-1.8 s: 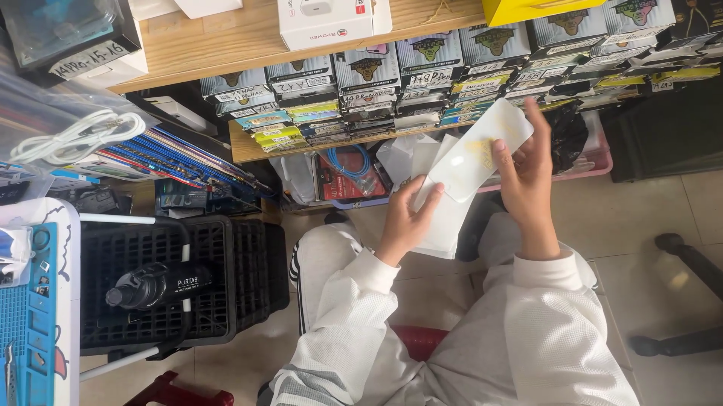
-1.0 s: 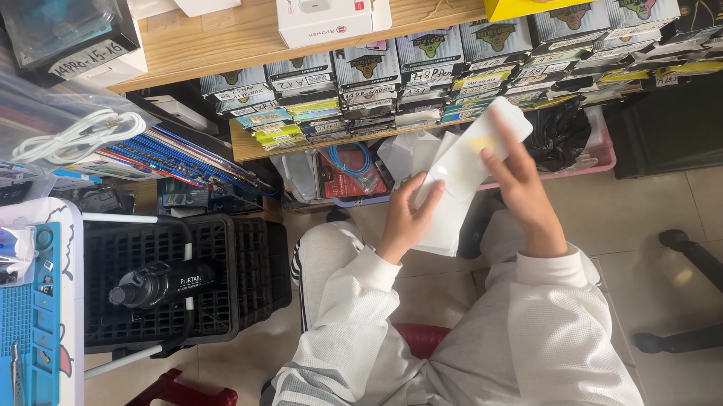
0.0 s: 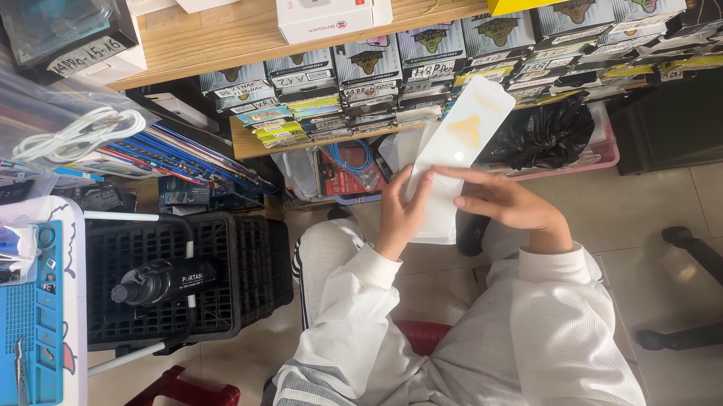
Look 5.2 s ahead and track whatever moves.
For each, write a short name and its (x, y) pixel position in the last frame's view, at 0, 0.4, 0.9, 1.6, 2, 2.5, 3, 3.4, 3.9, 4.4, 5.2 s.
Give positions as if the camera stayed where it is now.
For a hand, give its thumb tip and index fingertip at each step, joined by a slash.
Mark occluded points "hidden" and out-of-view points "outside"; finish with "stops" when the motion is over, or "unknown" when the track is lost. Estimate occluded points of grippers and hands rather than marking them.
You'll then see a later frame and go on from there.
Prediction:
clear screen protector with yellow logo: (465, 130) (470, 137) (463, 129) (475, 139) (481, 149) (477, 140) (469, 137) (478, 141) (464, 134) stops
white paper sleeve: (437, 205) (441, 209) (436, 206) (440, 210) (448, 216) (442, 212) (438, 210) (443, 214) (436, 209) stops
left hand: (432, 171)/(432, 166) (438, 175)/(438, 168) (431, 170)/(431, 164) (439, 178)/(441, 173) (449, 185)/(448, 186) (441, 180)/(441, 181) (437, 176)/(435, 171) (444, 179)/(441, 172) (434, 173)/(432, 167) stops
right hand: (454, 200)/(435, 166) (482, 160)/(492, 109) (462, 193)/(442, 171) (449, 207)/(428, 171) (502, 140)/(525, 93) (455, 188)/(444, 150) (452, 194)/(437, 157) (488, 154)/(501, 108) (453, 191)/(433, 166) (462, 178)/(458, 129) (479, 160)/(490, 113)

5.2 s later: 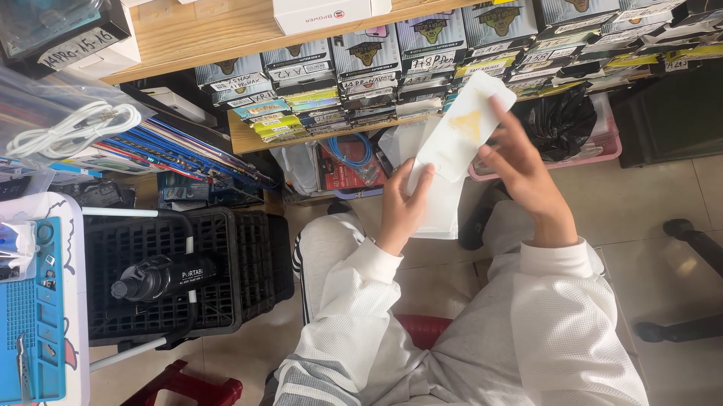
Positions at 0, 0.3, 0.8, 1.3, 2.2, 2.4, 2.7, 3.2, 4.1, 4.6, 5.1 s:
clear screen protector with yellow logo: (465, 125) (454, 118) (480, 135) (475, 129) (470, 146) (510, 116) (521, 109) (488, 128) hidden hidden hidden
white paper sleeve: (438, 203) (432, 199) (445, 209) (441, 208) (451, 210) (445, 203) (450, 207) (449, 207) (444, 203) (613, 195) (577, 317)
stack of white paper sleeves: (434, 185) (429, 181) hidden hidden (428, 162) (425, 158) (432, 159) (430, 159) (428, 152) (435, 181) (448, 187)
left hand: (433, 166)/(431, 159) (425, 163)/(424, 156) (445, 173)/(444, 167) (441, 170)/(440, 163) (438, 164)/(448, 172) (436, 170)/(441, 176) (441, 178)/(442, 182) (444, 173)/(448, 175) (441, 168)/(445, 169) (427, 170)/(444, 172) (441, 175)/(457, 179)
right hand: (480, 152)/(491, 105) (454, 192)/(432, 175) (496, 133)/(530, 83) (467, 169)/(453, 138) (473, 151)/(469, 130) (514, 125)/(516, 105) (522, 120)/(529, 101) (487, 142)/(488, 118) (463, 180)/(456, 159) (655, 209)/(654, 214) (602, 332)/(604, 331)

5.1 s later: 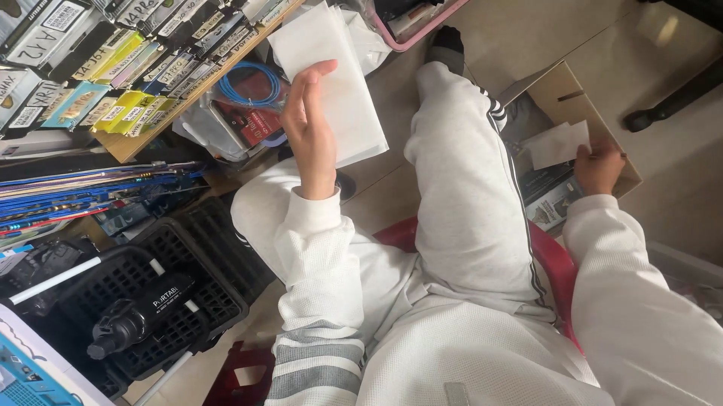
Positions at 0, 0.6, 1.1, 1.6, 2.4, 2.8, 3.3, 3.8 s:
stack of white paper sleeves: (331, 87) (333, 86) (311, 84) (319, 71) (336, 86) (334, 88) (334, 93) (326, 95)
left hand: (311, 77)/(338, 69) (317, 83)/(333, 71) (310, 78)/(305, 64) (307, 73)/(303, 61) (325, 83)/(314, 116) (322, 80)/(320, 109) (320, 77)/(332, 83) (306, 74)/(319, 84)
right hand: (586, 147)/(588, 145) (585, 124)/(582, 129) outside outside outside outside outside (332, 3)/outside

